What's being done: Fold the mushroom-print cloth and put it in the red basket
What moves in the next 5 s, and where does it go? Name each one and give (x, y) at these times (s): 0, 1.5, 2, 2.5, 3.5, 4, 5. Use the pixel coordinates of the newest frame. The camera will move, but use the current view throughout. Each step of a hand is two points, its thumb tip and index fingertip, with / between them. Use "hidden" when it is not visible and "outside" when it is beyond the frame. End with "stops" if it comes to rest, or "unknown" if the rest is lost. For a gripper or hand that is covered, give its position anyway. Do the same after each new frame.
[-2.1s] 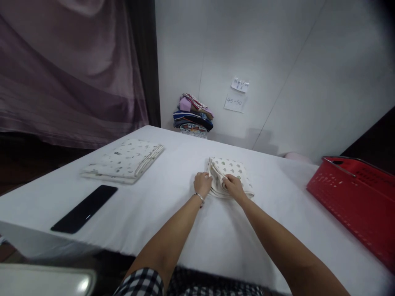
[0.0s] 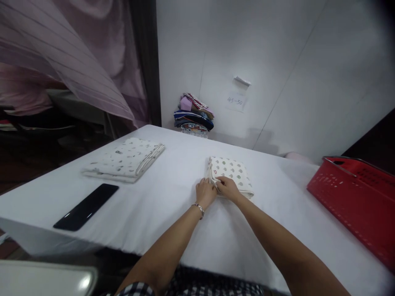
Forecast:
white mushroom-print cloth: (230, 175) (229, 175) (230, 176) (230, 176) (243, 188) (245, 190) (248, 190)
left hand: (214, 187)/(215, 191) (217, 179)/(218, 172) (219, 184)/(220, 177) (219, 183)/(220, 177) (242, 216)/(240, 200) (248, 227)/(252, 210) (218, 176)/(220, 179)
right hand: (218, 183)/(214, 182) (236, 191)/(235, 185) (253, 185)/(250, 185) (247, 179)/(247, 187) (264, 195)/(261, 190) (264, 188)/(261, 180) (230, 185)/(228, 179)

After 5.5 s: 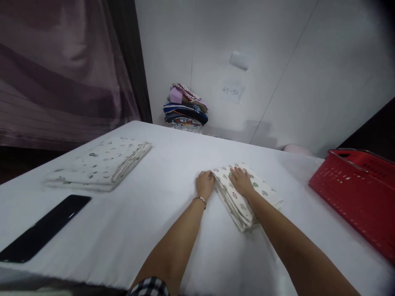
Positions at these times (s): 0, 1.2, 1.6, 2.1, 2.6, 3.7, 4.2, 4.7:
left hand: (212, 176)/(214, 175) (210, 176)/(211, 177) (209, 176)/(210, 177) (209, 177)/(212, 175) (209, 177)/(208, 182) (214, 179)/(214, 184) (213, 178)/(213, 182) unknown
right hand: (231, 177)/(231, 170) (224, 174)/(224, 168) (214, 178)/(212, 171) (215, 180)/(210, 172) (216, 180)/(210, 172) (216, 176)/(211, 172) stops

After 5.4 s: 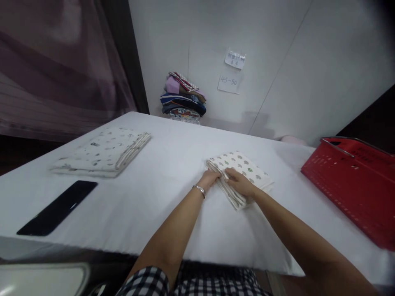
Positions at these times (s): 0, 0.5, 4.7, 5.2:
right hand: (225, 179)/(222, 170) (229, 188)/(226, 177) (242, 188)/(237, 180) (242, 189)/(236, 180)

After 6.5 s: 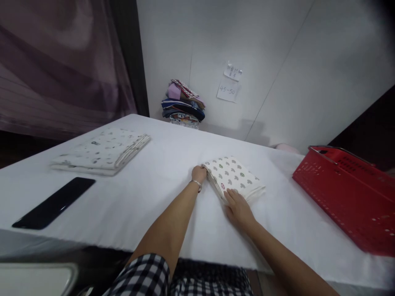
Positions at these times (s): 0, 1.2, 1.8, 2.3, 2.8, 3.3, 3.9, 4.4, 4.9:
left hand: (205, 168)/(205, 172) (201, 163)/(201, 161) (218, 175)/(219, 169) (234, 190)/(234, 180) (237, 208)/(240, 198) (244, 200)/(241, 200) (244, 194)/(243, 200) (244, 201)/(242, 205) (246, 207)/(247, 206)
right hand: (230, 205)/(224, 192) (221, 183)/(221, 174) (238, 180)/(239, 173) (263, 179)/(260, 179) (260, 182)/(258, 185) (257, 189)/(252, 187) (256, 188)/(251, 188) (261, 190)/(254, 189) (252, 181)/(250, 181)

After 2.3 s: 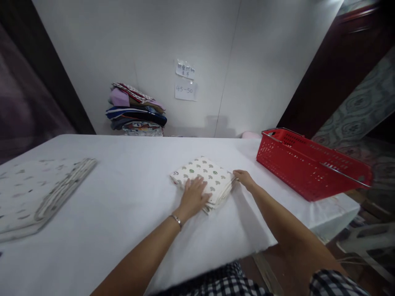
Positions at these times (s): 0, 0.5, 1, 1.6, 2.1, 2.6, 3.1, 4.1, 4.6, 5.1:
white mushroom-print cloth: (204, 181) (204, 181) (204, 180) (204, 179) (204, 178) (203, 180) (205, 181) (207, 183) (195, 187) (193, 188)
left hand: (207, 193)/(206, 182) (214, 210)/(215, 199) (219, 200)/(216, 200) (218, 194)/(218, 199) (219, 200)/(218, 204) (222, 205)/(222, 204) (218, 204)/(218, 201) (185, 170)/(183, 171) (171, 191)/(165, 187) (184, 196)/(181, 182)
right hand: (233, 172)/(231, 172) (231, 175)/(231, 179) (229, 183)/(225, 183) (229, 182)/(224, 184) (233, 183)/(228, 184) (223, 177)/(222, 177) (212, 182)/(217, 173) (227, 179)/(235, 174) (214, 169)/(219, 158) (197, 174)/(199, 163)

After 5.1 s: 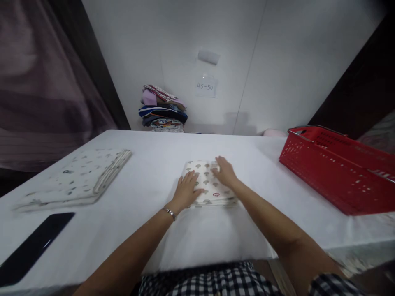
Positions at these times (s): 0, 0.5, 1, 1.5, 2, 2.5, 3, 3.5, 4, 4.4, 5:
white mushroom-print cloth: (209, 183) (209, 184) (208, 184) (208, 185) (210, 185) (211, 186) (212, 187) (214, 186) (217, 187) (214, 186) (213, 186)
left hand: (201, 189)/(198, 176) (207, 191)/(204, 180) (202, 187)/(199, 176) (203, 170)/(197, 162) (204, 179)/(199, 169) (202, 185)/(196, 175) (194, 187)/(188, 180) (192, 186)/(186, 187) (200, 195)/(190, 189) (203, 205)/(199, 191) (198, 210)/(200, 201)
right hand: (213, 170)/(216, 159) (211, 191)/(216, 181) (214, 173)/(221, 165) (215, 174)/(221, 166) (215, 175)/(221, 168) (219, 185)/(223, 175) (228, 188)/(231, 180) (233, 187)/(242, 180) (237, 184)/(241, 177) (237, 185)/(238, 176) (236, 203)/(234, 189)

